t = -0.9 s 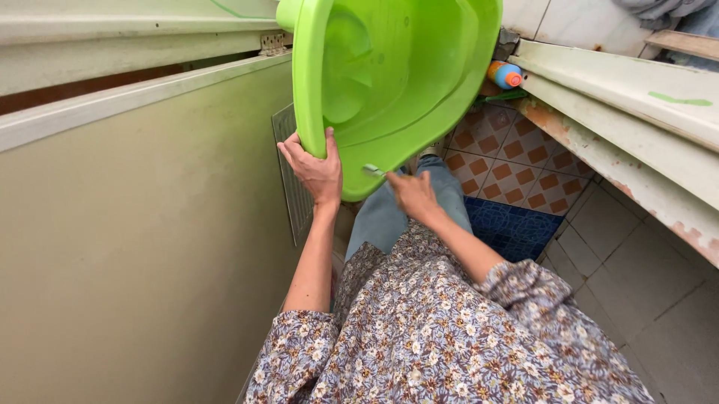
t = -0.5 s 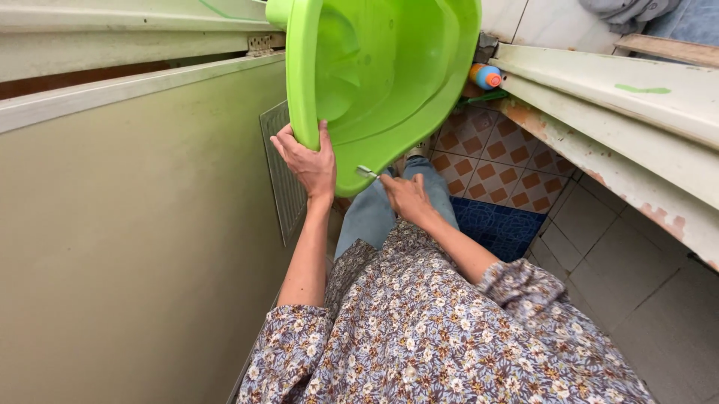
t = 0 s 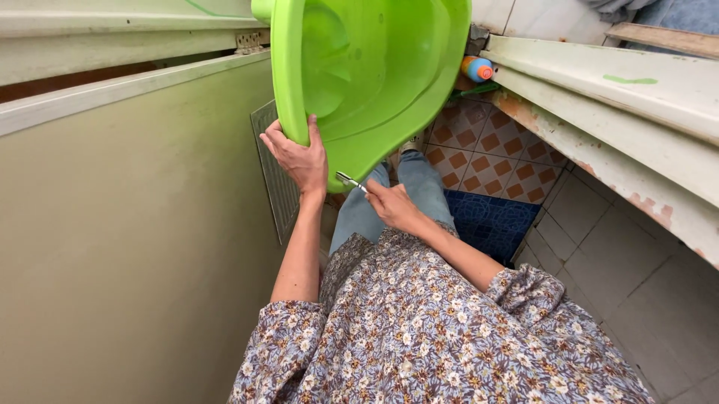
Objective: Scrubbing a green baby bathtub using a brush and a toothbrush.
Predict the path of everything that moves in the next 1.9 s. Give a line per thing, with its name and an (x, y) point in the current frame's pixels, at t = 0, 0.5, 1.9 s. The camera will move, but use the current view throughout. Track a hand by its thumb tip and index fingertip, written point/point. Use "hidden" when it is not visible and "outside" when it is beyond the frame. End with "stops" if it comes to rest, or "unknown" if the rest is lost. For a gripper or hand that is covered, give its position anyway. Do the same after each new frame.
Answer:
white toothbrush: (357, 185) (375, 183) (403, 156)
left hand: (316, 116)/(287, 119) (327, 130)/(295, 123) (333, 142)/(307, 125)
right hand: (368, 193)/(370, 199) (388, 194)/(386, 185) (416, 169)/(404, 153)

